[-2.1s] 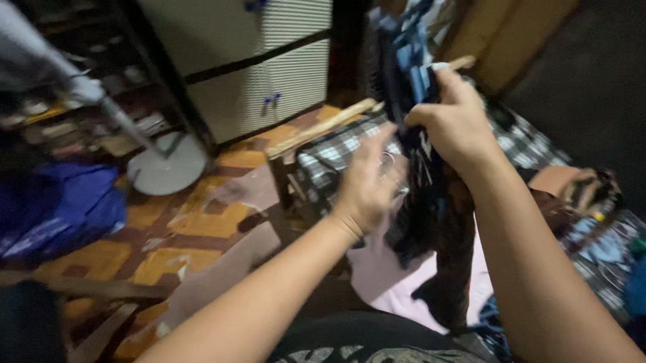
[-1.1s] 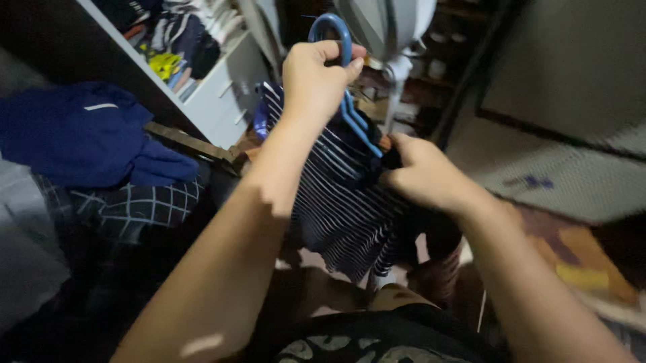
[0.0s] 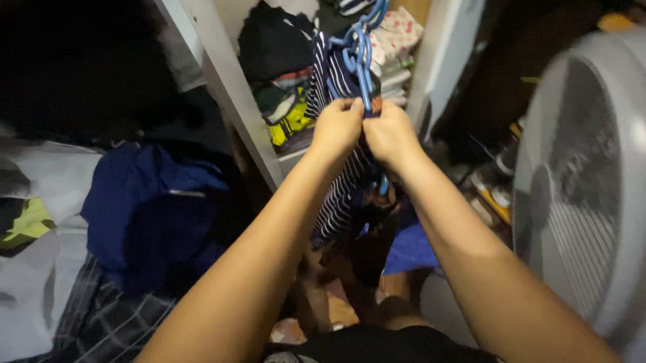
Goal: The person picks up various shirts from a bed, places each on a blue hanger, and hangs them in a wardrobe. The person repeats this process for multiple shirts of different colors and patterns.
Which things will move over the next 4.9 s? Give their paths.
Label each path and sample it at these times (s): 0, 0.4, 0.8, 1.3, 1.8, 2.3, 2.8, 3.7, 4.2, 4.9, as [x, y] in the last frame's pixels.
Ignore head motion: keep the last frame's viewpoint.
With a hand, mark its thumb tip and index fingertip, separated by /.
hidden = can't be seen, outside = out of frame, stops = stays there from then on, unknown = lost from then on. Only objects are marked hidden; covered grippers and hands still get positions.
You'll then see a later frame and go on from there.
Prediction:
navy striped shirt on hanger: [341, 182] [337, 95] [332, 25] outside outside outside outside outside outside outside
brown patterned shirt on hanger: [378, 207] [379, 105] [367, 33] outside outside outside outside stops
left hand: [361, 99]/[355, 104] outside/[359, 2] outside outside outside outside outside outside outside [366, 49]/[366, 47]
right hand: [365, 122]/[362, 118] [348, 6]/[340, 10] outside outside outside outside outside outside outside [366, 31]/[363, 10]

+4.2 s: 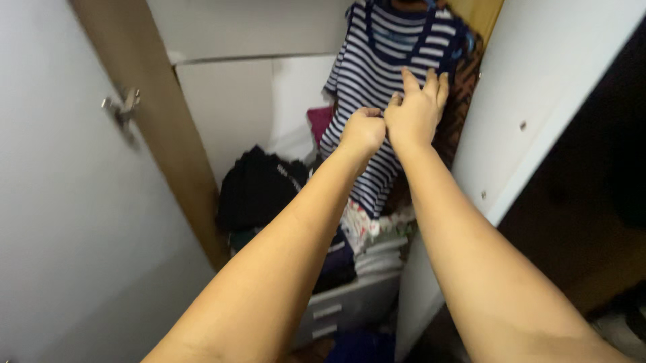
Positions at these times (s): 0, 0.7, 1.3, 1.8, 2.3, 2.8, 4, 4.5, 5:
left hand: [386, 118]/[382, 112] [352, 285]/[353, 274] outside unknown
right hand: [396, 97]/[404, 70] [353, 264]/[352, 239] outside unknown

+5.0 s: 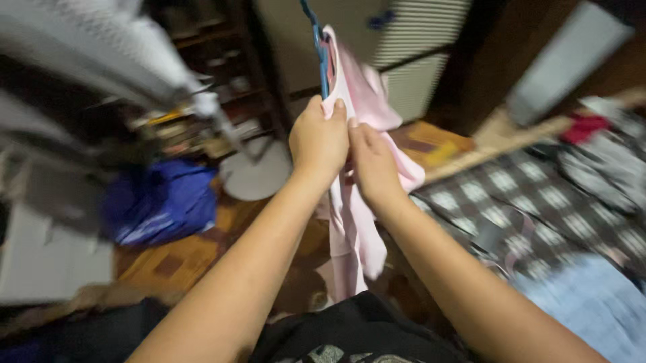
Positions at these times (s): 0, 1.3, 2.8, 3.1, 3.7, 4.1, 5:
pink T-shirt on hanger: [353, 182] [68, 187] outside outside outside outside hidden
left hand: [339, 99]/[328, 108] outside outside outside outside outside [97, 147]/[101, 143]
right hand: [355, 127]/[344, 147] [0, 154]/[22, 169] outside outside outside outside [76, 138]/[73, 141]

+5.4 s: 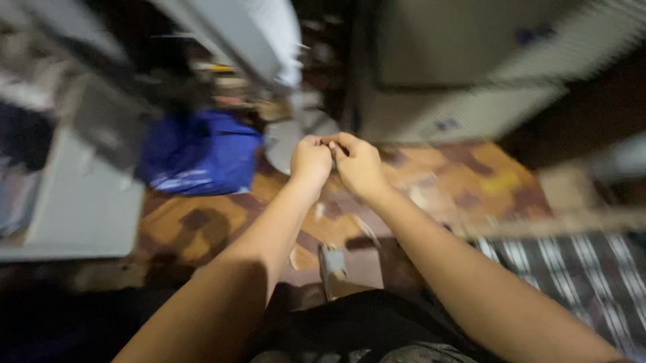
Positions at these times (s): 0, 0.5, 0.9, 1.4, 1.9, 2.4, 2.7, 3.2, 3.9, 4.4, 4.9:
light blue striped shirt on hanger: hidden outside outside outside outside outside outside [514, 261] [158, 211] outside outside
left hand: [328, 145]/[333, 142] [536, 299]/[532, 298] outside outside outside outside outside [508, 207]/[493, 217] [119, 115]/[143, 130] outside outside
right hand: [331, 142]/[326, 138] [555, 316]/[547, 305] outside outside outside outside outside [547, 300]/[531, 278] [173, 190]/[207, 175] outside outside

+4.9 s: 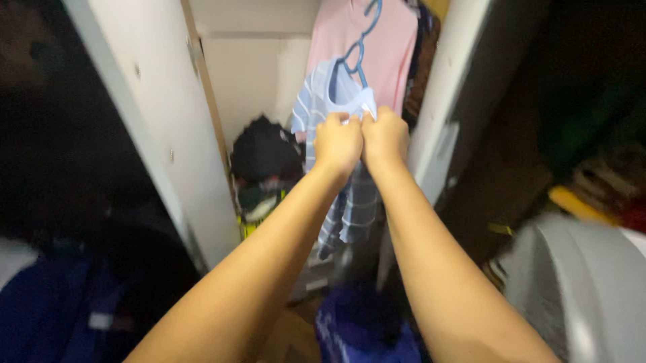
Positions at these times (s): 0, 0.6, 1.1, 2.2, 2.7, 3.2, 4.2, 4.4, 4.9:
light blue striped shirt on hanger: [338, 151] [324, 44] [329, 48] [355, 77] stops
left hand: [356, 114]/[344, 114] [342, 15]/[335, 21] [343, 22]/[339, 28] [358, 147]/[357, 149] [357, 281]/[354, 285] outside unknown
right hand: [366, 111]/[375, 119] outside/[366, 8] outside [369, 139]/[381, 121] [362, 285]/[364, 263] outside unknown

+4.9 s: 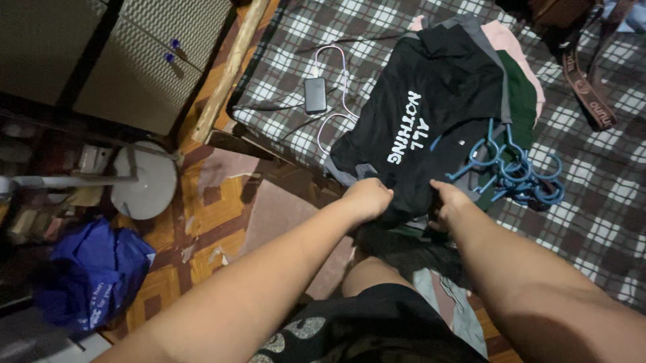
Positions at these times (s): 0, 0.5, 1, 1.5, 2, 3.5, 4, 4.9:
black printed T-shirt on hanger: [419, 126] [390, 103] [338, 81] [110, 156] outside outside outside outside
left hand: [392, 193]/[384, 198] [345, 129]/[384, 147] [286, 23]/[311, 18] [44, 196]/[65, 165] outside/[17, 280] outside outside outside
right hand: [431, 182]/[424, 192] [391, 137]/[403, 122] [371, 133]/[386, 105] [190, 164]/[186, 143] outside outside outside outside

